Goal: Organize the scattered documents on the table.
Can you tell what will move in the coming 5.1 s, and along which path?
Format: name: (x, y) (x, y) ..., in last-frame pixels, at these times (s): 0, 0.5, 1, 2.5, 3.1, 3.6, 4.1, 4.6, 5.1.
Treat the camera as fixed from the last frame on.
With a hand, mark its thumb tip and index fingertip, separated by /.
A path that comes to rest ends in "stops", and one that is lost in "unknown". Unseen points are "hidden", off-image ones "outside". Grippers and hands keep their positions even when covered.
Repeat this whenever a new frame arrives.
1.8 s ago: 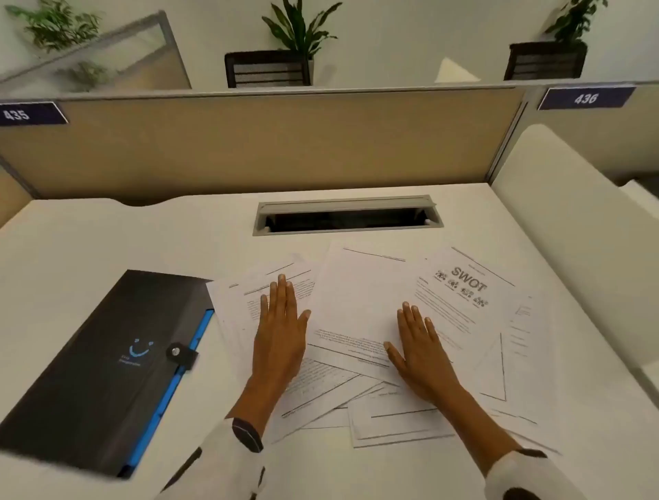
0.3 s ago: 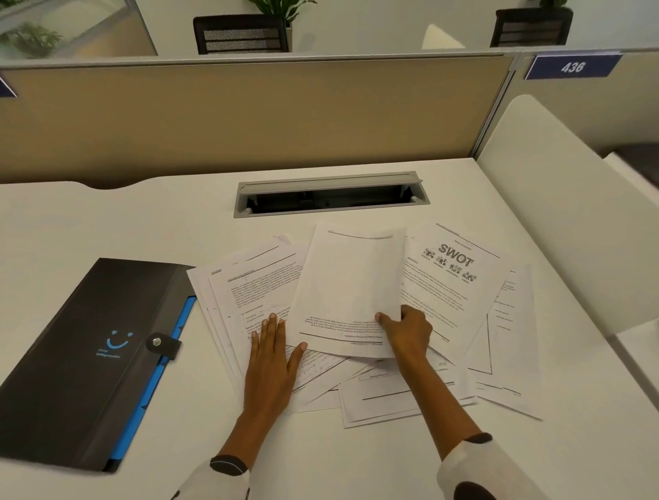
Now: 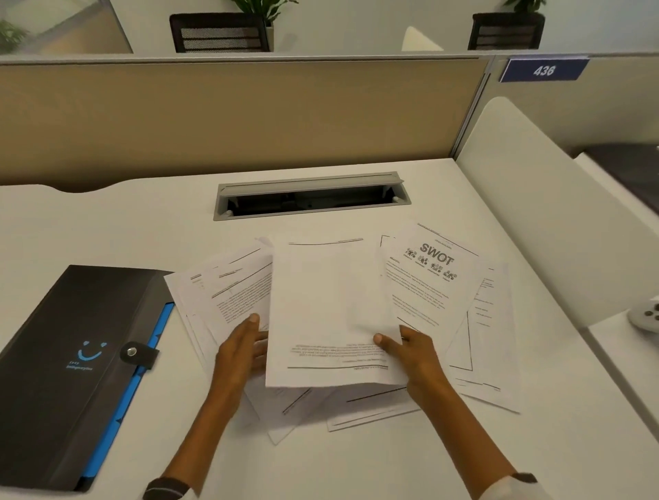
mostly blank printed sheet: (332, 311) (320, 341) (316, 344) hidden hidden hidden hidden hidden hidden
SWOT sheet: (427, 283) (426, 287) (429, 285) (307, 353) (309, 349) (315, 349) hidden hidden hidden
sheet with text and grid table: hidden (410, 351) (410, 351) (399, 312) (469, 266) (387, 297) (324, 346) (320, 343) (308, 347)
sheets with short text paragraphs: hidden hidden hidden hidden (420, 341) (420, 341) (399, 303) (410, 296) (440, 257)
left hand: (255, 319)/(258, 312) (279, 358)/(276, 340) (279, 358)/(275, 340) (270, 362)/(268, 349) (270, 356)/(268, 346) (270, 349)/(272, 344) (284, 358)/(273, 342) (279, 357)/(268, 341) (263, 349)/(260, 341)
right hand: (373, 337)/(376, 333) (429, 314)/(480, 318) (456, 309)/(465, 318) (435, 323)/(445, 329) (517, 295)/(521, 310) (413, 322)/(424, 337) (425, 319)/(461, 309) (451, 311)/(463, 314) (451, 287)/(451, 290)

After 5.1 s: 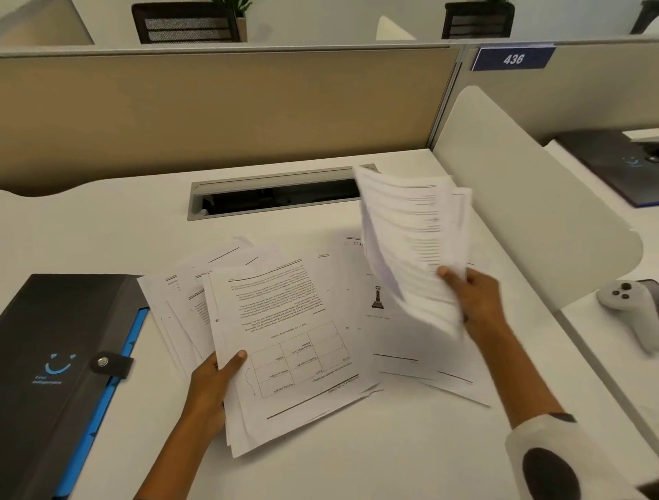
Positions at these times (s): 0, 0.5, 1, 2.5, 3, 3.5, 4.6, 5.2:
sheets with short text paragraphs: (417, 247) (286, 345) (287, 342) hidden hidden hidden hidden hidden
sheet with award pictures: (386, 325) (386, 325) (405, 302) (272, 347) (162, 353) (201, 351) (292, 339) hidden
sheets with dense text: (196, 309) (196, 309) (196, 309) (196, 309) (293, 330) (368, 290) (451, 206) (283, 341)
left hand: (242, 350)/(239, 342) (251, 356)/(246, 345) (251, 359)/(243, 345) (243, 352)/(232, 342) (130, 378)/(113, 367) (169, 373)/(152, 361) (259, 344)/(248, 333) (258, 345)/(256, 334)
right hand: (428, 277)/(429, 279) (385, 301)/(401, 304) (436, 320)/(456, 320) (325, 319)/(327, 320) (330, 323)/(353, 309) (425, 298)/(427, 306) (537, 207)/(537, 197) (346, 309)/(351, 320)

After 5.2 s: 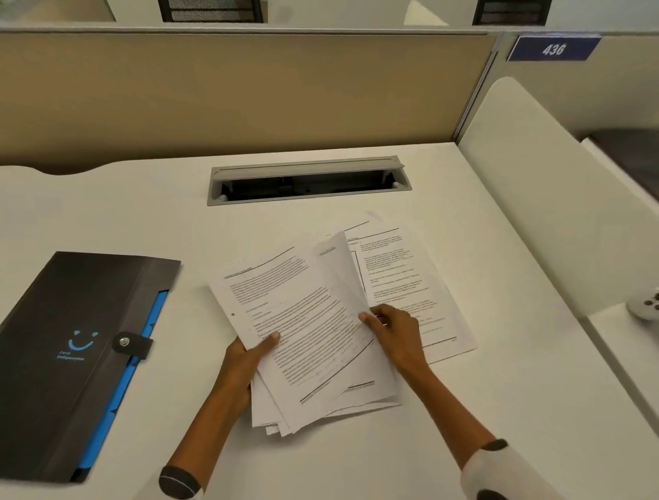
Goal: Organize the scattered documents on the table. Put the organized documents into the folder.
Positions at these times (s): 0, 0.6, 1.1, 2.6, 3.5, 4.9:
sheets with dense text: (301, 332) (201, 342) (222, 337) hidden hidden hidden
hole-punched text sheet: (410, 289) (403, 297) (427, 269) (247, 344) (261, 336) hidden
sheets with gray chart: hidden (333, 288) (333, 288) (380, 281) (343, 290) hidden
stack of printed documents: hidden hidden hidden hidden (316, 339) (340, 255)
left hand: (276, 335)/(274, 324) (202, 367)/(186, 336) (213, 366)/(199, 336) (213, 365)/(207, 338) (263, 319)/(267, 311) (299, 243)/(285, 226)
right hand: (366, 304)/(370, 315) (437, 295)/(450, 295) (456, 279)/(460, 278) (408, 284)/(424, 284) (379, 297)/(383, 300) (384, 234)/(386, 208)

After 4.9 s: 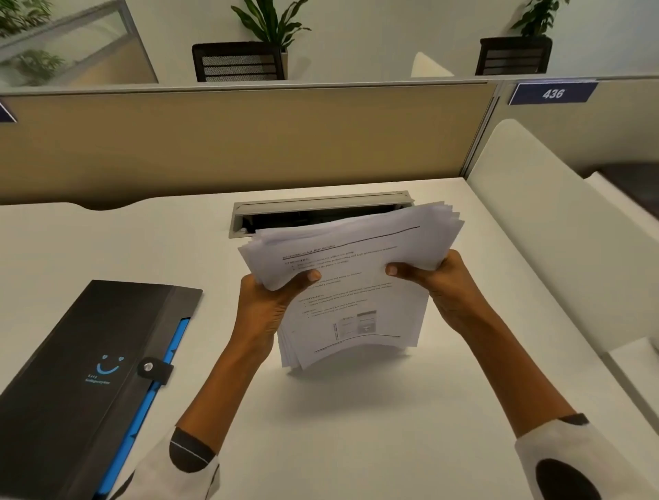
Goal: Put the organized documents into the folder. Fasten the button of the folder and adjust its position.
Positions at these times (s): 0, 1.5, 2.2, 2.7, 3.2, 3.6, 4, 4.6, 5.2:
black folder with blue dividers: (91, 387) (91, 387) (91, 387) (86, 383) (194, 340) (206, 340) (237, 335) (255, 328) (294, 333)
stack of printed documents: (352, 287) (357, 293) (356, 293) (359, 322) (373, 333) (389, 282) (360, 257) (329, 311) hidden
left hand: (314, 276)/(302, 260) (278, 244)/(270, 230) (297, 279)/(298, 266) (126, 399)/(73, 391) (252, 377)/(209, 359) (232, 343)/(226, 368) (236, 337)/(231, 367) (277, 326)/(277, 346) (326, 328)/(325, 347)
right hand: (393, 267)/(394, 244) (439, 214)/(427, 220) (398, 324)/(390, 313) (408, 352)/(404, 351) (417, 358)/(416, 351) (428, 315)/(427, 305) (397, 291)/(396, 279) (351, 316)/(352, 309) (351, 315)/(351, 309)

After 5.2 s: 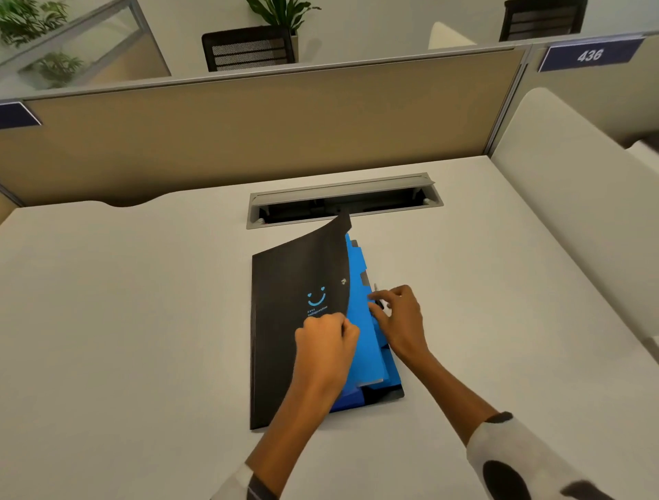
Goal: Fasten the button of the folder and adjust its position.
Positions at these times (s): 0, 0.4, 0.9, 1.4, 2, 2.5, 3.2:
black folder with blue dividers: (314, 322) (317, 320) (313, 318) (311, 315) (237, 295) (174, 257) (178, 238)
left hand: (346, 317)/(345, 336) (380, 349)/(355, 340) (328, 414)/(314, 339) (328, 404)/(302, 340) (256, 367)/(234, 337) (176, 320)/(168, 305) (168, 300)/(161, 284)
right hand: (371, 303)/(371, 297) (381, 298)/(380, 285) (364, 339)/(357, 312) (383, 316)/(396, 298) (298, 336)/(301, 308) (231, 307)/(228, 288) (224, 291)/(223, 271)

